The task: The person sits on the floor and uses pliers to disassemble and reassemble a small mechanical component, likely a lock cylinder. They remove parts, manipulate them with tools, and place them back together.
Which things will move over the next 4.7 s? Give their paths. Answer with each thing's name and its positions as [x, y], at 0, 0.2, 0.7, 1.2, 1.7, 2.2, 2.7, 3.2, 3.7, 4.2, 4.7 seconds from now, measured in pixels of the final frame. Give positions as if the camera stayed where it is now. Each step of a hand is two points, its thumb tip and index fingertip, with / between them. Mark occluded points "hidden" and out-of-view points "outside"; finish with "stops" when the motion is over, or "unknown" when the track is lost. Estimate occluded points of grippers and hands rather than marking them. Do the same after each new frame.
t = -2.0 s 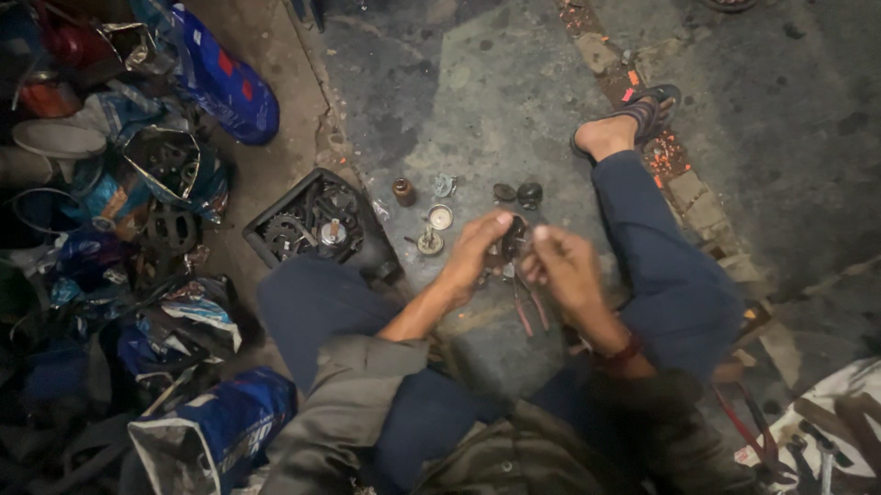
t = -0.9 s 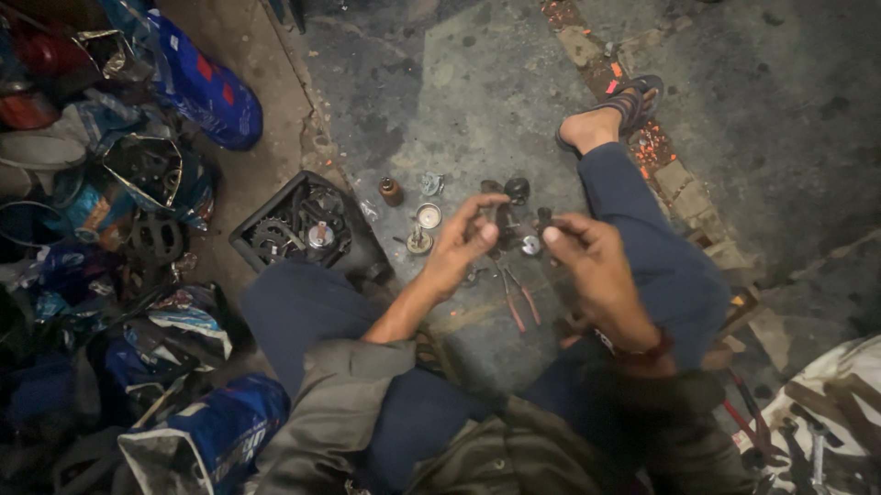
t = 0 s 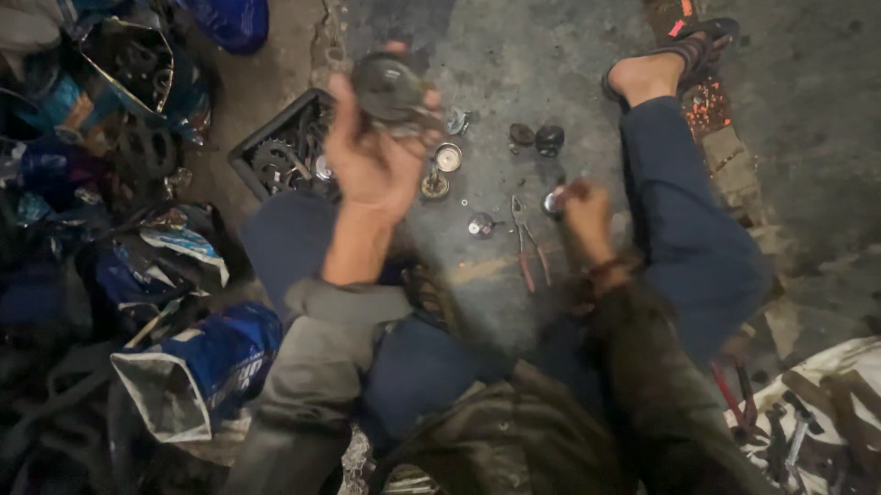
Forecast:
round metal bell housing: [387, 87] [336, 74] [390, 89] [363, 78] [362, 72] [398, 62] [404, 64] [399, 83] [396, 85] [398, 88] [374, 97]
left hand: [332, 83]/[400, 59] [282, 73]/[344, 40] [340, 74]/[398, 54] [309, 77]/[375, 69] [301, 67]/[371, 44] [342, 42]/[409, 31] [353, 44]/[411, 31] [355, 66]/[406, 52] [354, 65]/[404, 52] [358, 62]/[403, 61] [326, 87]/[372, 97]
right hand: [555, 195]/[557, 198] [516, 217]/[520, 216] [512, 202]/[515, 203] [503, 221]/[504, 214] [431, 266]/[436, 252] [485, 186]/[487, 181] [563, 184]/[567, 180] [554, 203]/[559, 200] [555, 199]/[554, 204] [561, 78]/[563, 64] [579, 71]/[584, 59]

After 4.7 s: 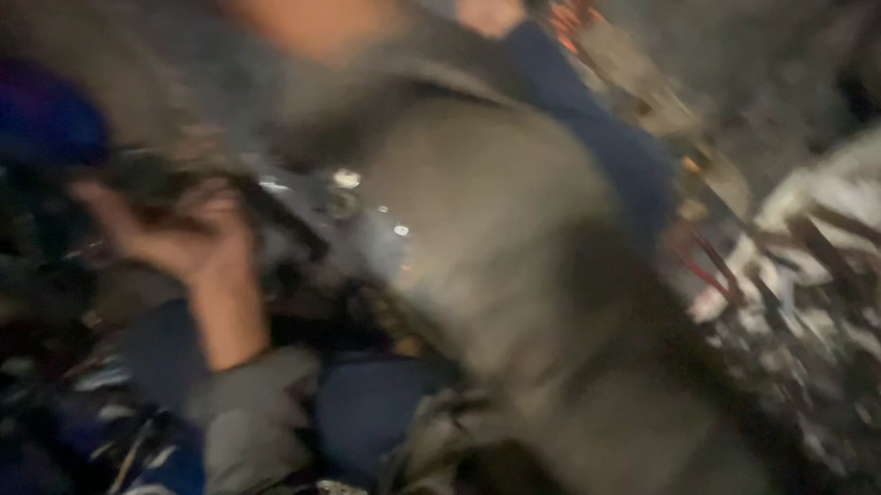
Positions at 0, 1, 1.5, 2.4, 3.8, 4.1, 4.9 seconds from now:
round metal bell housing: [158, 179] [202, 171] [240, 189] [249, 199] [275, 172] [283, 173] [290, 176]
left hand: [95, 199]/[157, 180] [152, 193]/[198, 140] [178, 213]/[253, 146] [170, 208]/[252, 155] [240, 178]/[260, 141] [281, 181]/[266, 136] [284, 196]/[263, 136]
right hand: [375, 31]/[375, 16] [362, 228]/[357, 202] [287, 186]/[285, 173] [296, 212]/[297, 203] [323, 181]/[330, 175] [325, 177]/[330, 172] [336, 163]/[327, 158]

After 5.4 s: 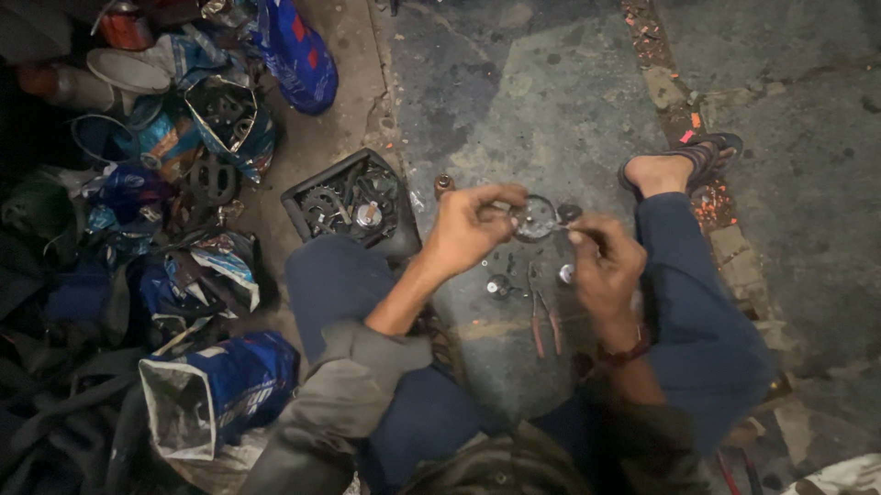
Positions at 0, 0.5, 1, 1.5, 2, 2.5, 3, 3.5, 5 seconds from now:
round metal bell housing: [534, 217] [534, 220] [534, 221] [543, 221] [542, 224] [543, 223] [547, 226] stops
left hand: [512, 223]/[524, 199] [515, 228]/[522, 203] [516, 230]/[525, 204] [517, 227]/[525, 212] [519, 230]/[522, 216] [520, 237]/[527, 218] [516, 229]/[522, 216] [524, 235]/[528, 213] [530, 241]/[523, 222]
right hand: [575, 228]/[577, 224] [578, 229]/[583, 227] [575, 229]/[582, 226] [540, 243]/[559, 215] [543, 240]/[559, 214] [543, 239]/[559, 214] [543, 242]/[561, 216] [544, 244]/[563, 217] [549, 246]/[568, 223]

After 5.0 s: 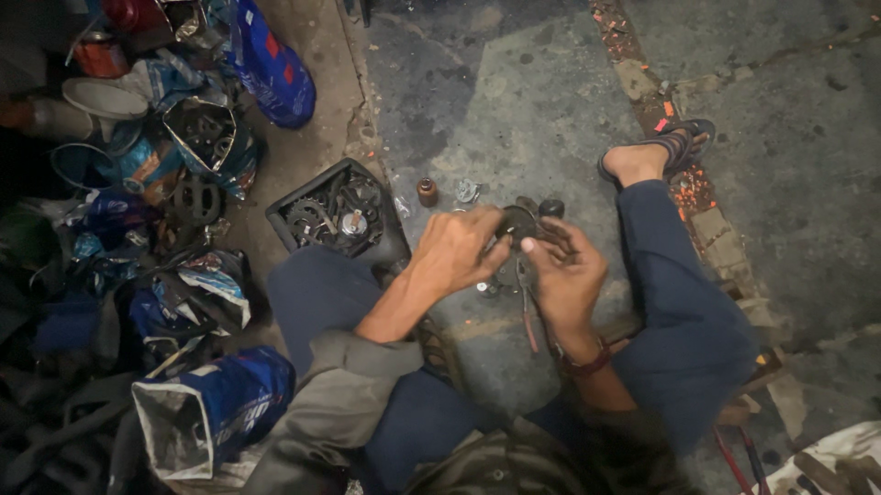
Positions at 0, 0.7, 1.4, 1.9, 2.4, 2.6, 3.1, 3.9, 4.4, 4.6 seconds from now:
round metal bell housing: [519, 226] [536, 244] [479, 322] [496, 325] [496, 325] [496, 325] [496, 325] [524, 297] [541, 281] [547, 275]
small dark bell part: hidden [488, 205] [505, 218] [521, 237] [536, 255] [539, 260] [540, 267] hidden hidden hidden
left hand: [507, 240]/[498, 222] [473, 213]/[488, 188] [498, 218]/[502, 206] [496, 224]/[502, 220] [522, 249]/[527, 244] [522, 255]/[526, 242] [525, 259]/[522, 241] [513, 303]/[494, 296] [511, 317]/[506, 299] [542, 296]/[552, 254]
right hand: [528, 243]/[544, 218] [549, 257]/[563, 244] [482, 321]/[486, 309] [504, 281]/[512, 265] [526, 266]/[542, 245] [525, 271]/[540, 251] [526, 272]/[539, 256] [560, 283]/[570, 274] [562, 281]/[569, 273] [570, 283]/[576, 271]

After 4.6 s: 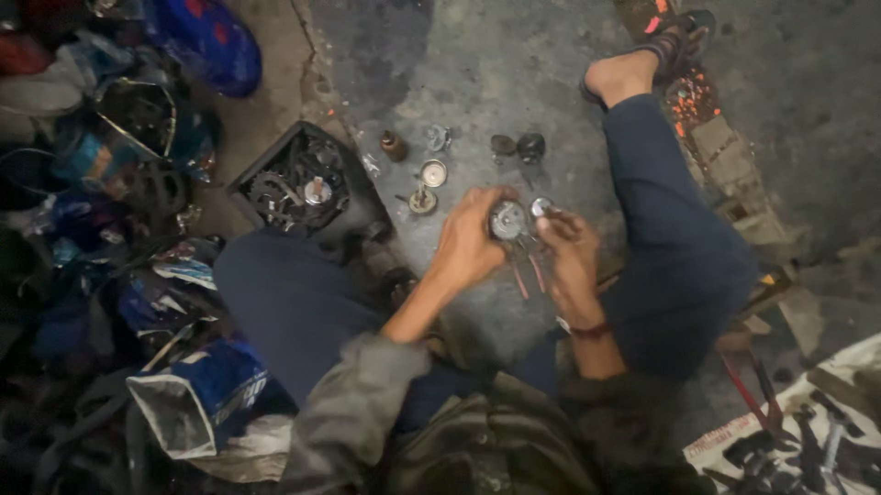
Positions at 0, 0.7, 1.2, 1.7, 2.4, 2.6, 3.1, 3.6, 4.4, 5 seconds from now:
round metal bell housing: [507, 220] [490, 232] [485, 232] [494, 235] [491, 229] [488, 228] [492, 235] [488, 234] [491, 240] [496, 241]
left hand: [505, 244]/[509, 197] [499, 256]/[467, 177] [493, 254]/[461, 177] [504, 263]/[457, 174] [504, 259]/[450, 171] [502, 258]/[445, 170] [494, 258]/[460, 182] [498, 256]/[460, 182] [492, 263]/[458, 179] [496, 265]/[456, 179]
right hand: [541, 224]/[548, 210] [547, 247]/[563, 222] [518, 251]/[534, 223] [522, 252]/[540, 225] [532, 261]/[550, 234] [527, 263]/[545, 236] [522, 257]/[539, 230] [491, 245]/[501, 221] [481, 250]/[494, 217] [486, 250]/[493, 217]

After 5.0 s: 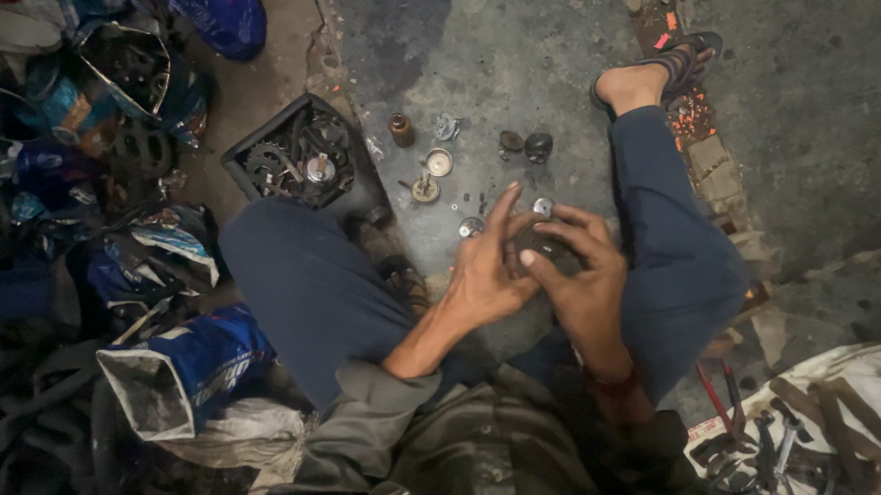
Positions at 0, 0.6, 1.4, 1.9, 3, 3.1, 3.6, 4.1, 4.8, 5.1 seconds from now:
round metal bell housing: [540, 249] [537, 247] [534, 242] [535, 245] [524, 229] [528, 236] [513, 215] hidden hidden hidden
left hand: [532, 272]/[508, 180] [530, 273]/[505, 180] [529, 257]/[509, 189] [525, 260]/[516, 193] [539, 261]/[486, 171] [541, 264]/[492, 172] [527, 244]/[492, 169] [449, 228]/[436, 191] [450, 242]/[438, 224] [449, 218]/[439, 191]
right hand: [528, 257]/[539, 224] [530, 261]/[544, 223] [529, 257]/[547, 227] [525, 255]/[541, 228] [567, 253]/[572, 243] [574, 245]/[578, 234] [591, 243]/[601, 225] [561, 227]/[560, 220] [524, 230]/[524, 220] [500, 239]/[498, 229]

